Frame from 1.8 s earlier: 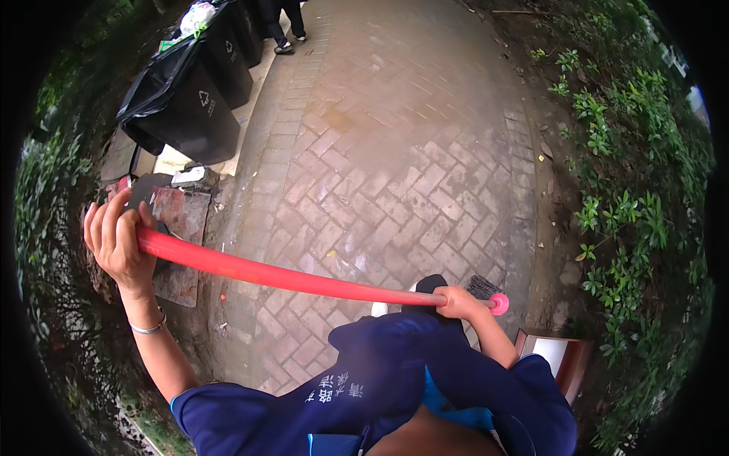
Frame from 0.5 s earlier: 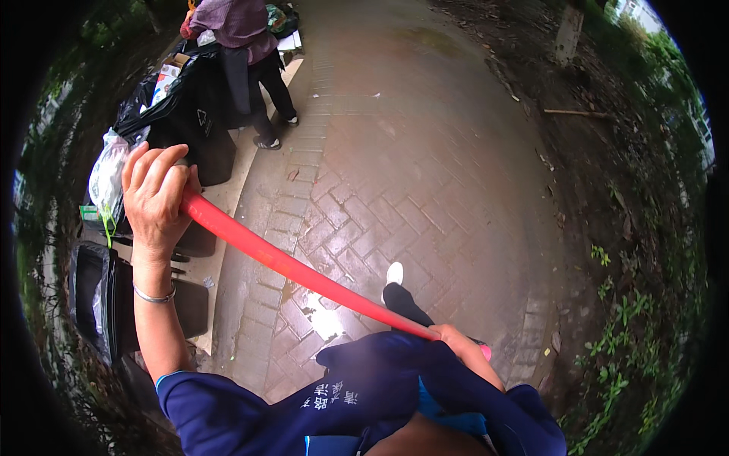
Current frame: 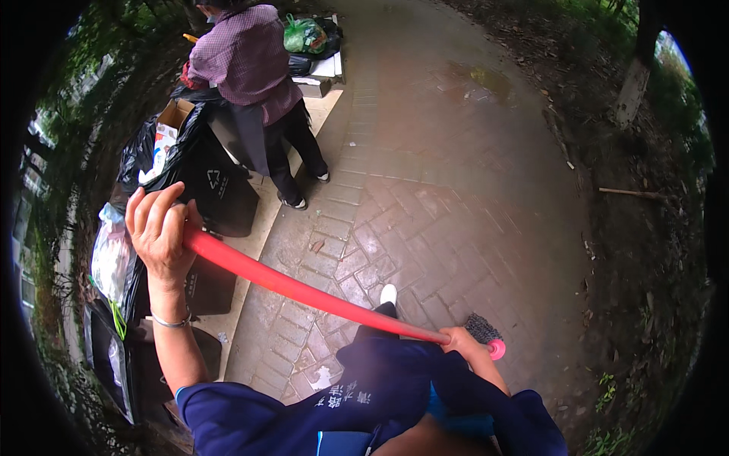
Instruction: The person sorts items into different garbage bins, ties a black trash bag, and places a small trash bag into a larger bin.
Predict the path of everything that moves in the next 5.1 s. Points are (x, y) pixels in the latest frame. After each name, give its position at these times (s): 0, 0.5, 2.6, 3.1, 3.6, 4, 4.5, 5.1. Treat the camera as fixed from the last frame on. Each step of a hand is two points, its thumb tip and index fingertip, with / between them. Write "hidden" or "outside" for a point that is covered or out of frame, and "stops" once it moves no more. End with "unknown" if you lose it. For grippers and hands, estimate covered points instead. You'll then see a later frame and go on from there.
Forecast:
red-handled broom: (347, 311) (387, 104) (262, 25) (250, 37) (254, 55) (271, 56) (280, 58) (262, 40)
grey translucent trash bag with orange drawstring: hidden hidden hidden (230, 65) (230, 65) (230, 65) (230, 65) (238, 84)
left hand: (186, 203)/(182, 213) (321, 16)/(321, 13) unknown
right hand: (441, 345)/(441, 341) (456, 202)/(456, 201) (266, 14)/(260, 12) (251, 35)/(246, 35) (249, 52)/(246, 52) (261, 56)/(259, 55) (289, 59)/(280, 59) (255, 64)/(240, 59)

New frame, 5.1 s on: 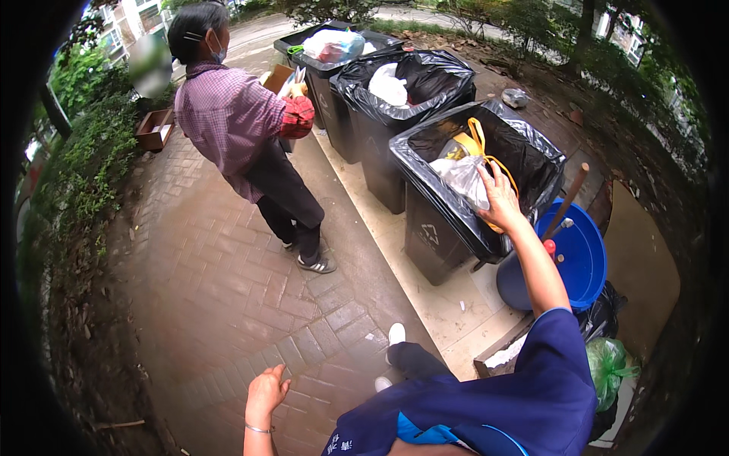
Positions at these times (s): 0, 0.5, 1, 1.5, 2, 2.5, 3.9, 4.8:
grey translucent trash bag with orange drawstring: (461, 180) (454, 188) (537, 112) (528, 107) (522, 99) (449, 28) (382, 59) (372, 59)
left hand: (289, 385)/(283, 369) (280, 417)/(277, 413) (261, 245)/(264, 232) (355, 151)/(369, 136) (344, 157)/(354, 146) (320, 76)/(325, 68) (323, 50)/(331, 42) (300, 59)/(303, 52)
right hand: (483, 212)/(480, 170) (481, 193)/(483, 186) (560, 99)/(560, 98) (558, 93)/(563, 86) (542, 84)/(543, 81) (463, 12)/(467, 7) (369, 42)/(380, 44) (359, 22)/(362, 22)

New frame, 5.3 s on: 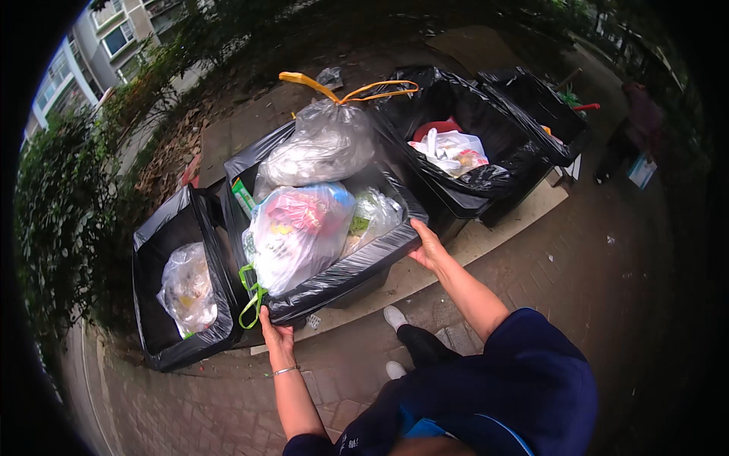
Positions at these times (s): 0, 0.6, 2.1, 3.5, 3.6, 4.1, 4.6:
grey translucent trash bag with orange drawstring: (322, 148) (322, 148) (322, 148) (519, 376) (520, 374) (519, 379) (514, 379)
black wheelie bin: (330, 234) (359, 271) (477, 382) stops
large black bin liner: (327, 217) (359, 268) (503, 399) (475, 390) (476, 385) stops
left hand: (260, 308)/(267, 302) (318, 380)/(322, 365) outside (521, 393)/(505, 373) stops
right hand: (410, 221)/(405, 222) (460, 262)/(453, 260) (604, 311)/(603, 282) (480, 246)/(476, 265) (481, 242)/(478, 259) (486, 246)/(486, 260) (472, 241)/(472, 251)

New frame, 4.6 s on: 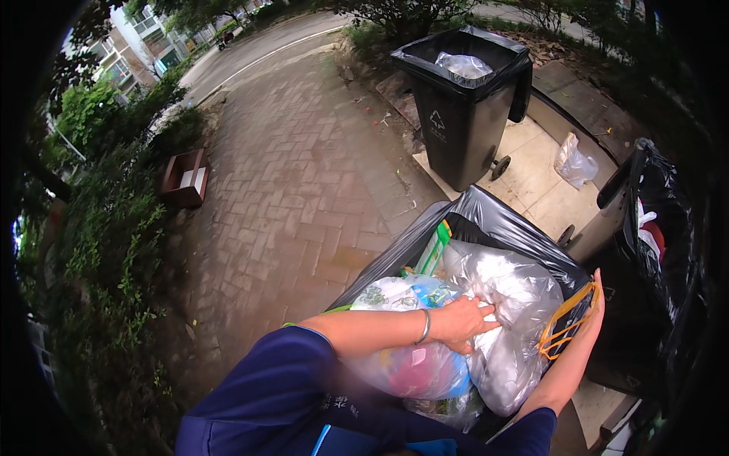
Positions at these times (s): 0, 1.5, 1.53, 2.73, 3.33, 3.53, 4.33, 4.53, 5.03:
grey translucent trash bag with orange drawstring: (503, 313) (511, 318) (511, 317) (497, 340) stops
black wheelie bin: (461, 325) (461, 325) (461, 325) (461, 325) (461, 325) (461, 325) (457, 336) (453, 330) (441, 349)
large black bin liner: (461, 317) (461, 323) (462, 322) (456, 330) (446, 322) (445, 327) (462, 333) (449, 337) (446, 340)
left hand: (463, 349)/(496, 322) (462, 346)/(489, 324) (462, 346)/(489, 324) (467, 179)/(467, 190) (458, 173)/(457, 181) (457, 169)/(453, 175) (449, 166)/(449, 173) (412, 218)/(411, 221) (319, 309)/(340, 318)
right hand: (596, 268)/(587, 276) (595, 275)/(576, 284) (595, 276)/(578, 284) (489, 420)/(521, 412) (475, 423)/(491, 420) (476, 425)/(490, 420) (481, 432)/(493, 426) (487, 432)/(497, 424) (496, 435)/(488, 431)

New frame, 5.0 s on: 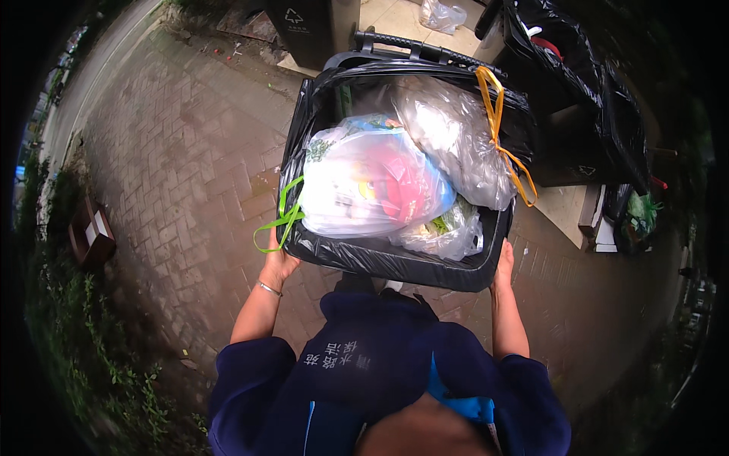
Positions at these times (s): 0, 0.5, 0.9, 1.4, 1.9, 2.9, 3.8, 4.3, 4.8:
black wheelie bin: (401, 182) (401, 182) (401, 182) (401, 182) (397, 167) (441, 271) (472, 267) (471, 247) (504, 264)
large black bin liner: (404, 177) (412, 182) (408, 183) (403, 171) (394, 178) (442, 231) (467, 224) stops
left hand: (274, 220)/(298, 216) (286, 240)/(295, 234) (289, 246)/(301, 246) (283, 248)/(287, 248) (439, 300)/(443, 264) (347, 280)/(368, 267) (536, 247)/(521, 242) (501, 268)/(495, 273) (534, 292)/(531, 295)
right hand: (504, 240)/(495, 241) (529, 239)/(521, 237) (538, 215)/(536, 219) (491, 235)/(497, 220) (477, 220)/(479, 207) (371, 338)/(376, 324) (435, 413)/(435, 413) (488, 412)/(488, 410) (520, 416)/(518, 415)

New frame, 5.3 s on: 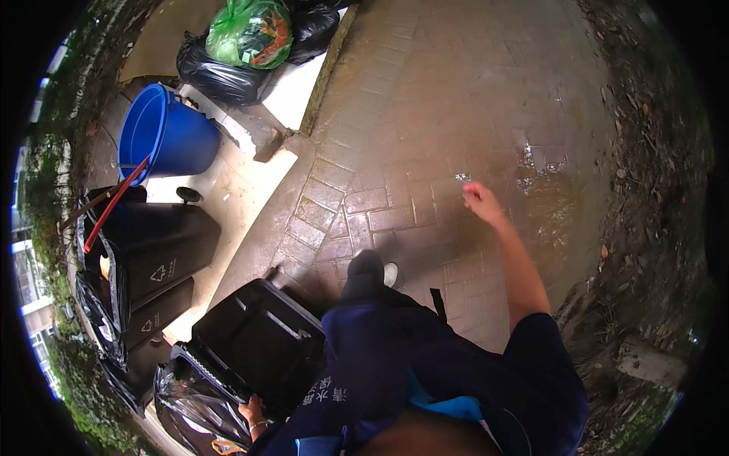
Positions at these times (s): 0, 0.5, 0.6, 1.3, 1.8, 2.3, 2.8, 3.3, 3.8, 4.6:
grey translucent trash bag with orange drawstring: (211, 433) (211, 433) (211, 433) (211, 433) (211, 433) (211, 433) (211, 433) (211, 433) outside outside
white trash bag with green drawstring: (200, 444) (200, 444) (200, 444) (200, 444) (200, 444) (200, 444) (200, 444) (200, 444) outside outside
black wheelie bin: (251, 348) (288, 307) (298, 290) (354, 92) (401, 26) outside outside stops
large black bin liner: (199, 413) (199, 413) (199, 413) (199, 413) (199, 413) (199, 413) (199, 413) outside outside outside
left hand: (253, 393)/(253, 397) (302, 341)/(302, 346) (308, 315)/(309, 320) (375, 76)/(383, 79) (436, 14)/(436, 17) outside outside outside outside outside
right hand: (467, 195)/(465, 190) (520, 133)/(518, 131) (529, 128)/(528, 127) outside outside outside outside outside outside unknown

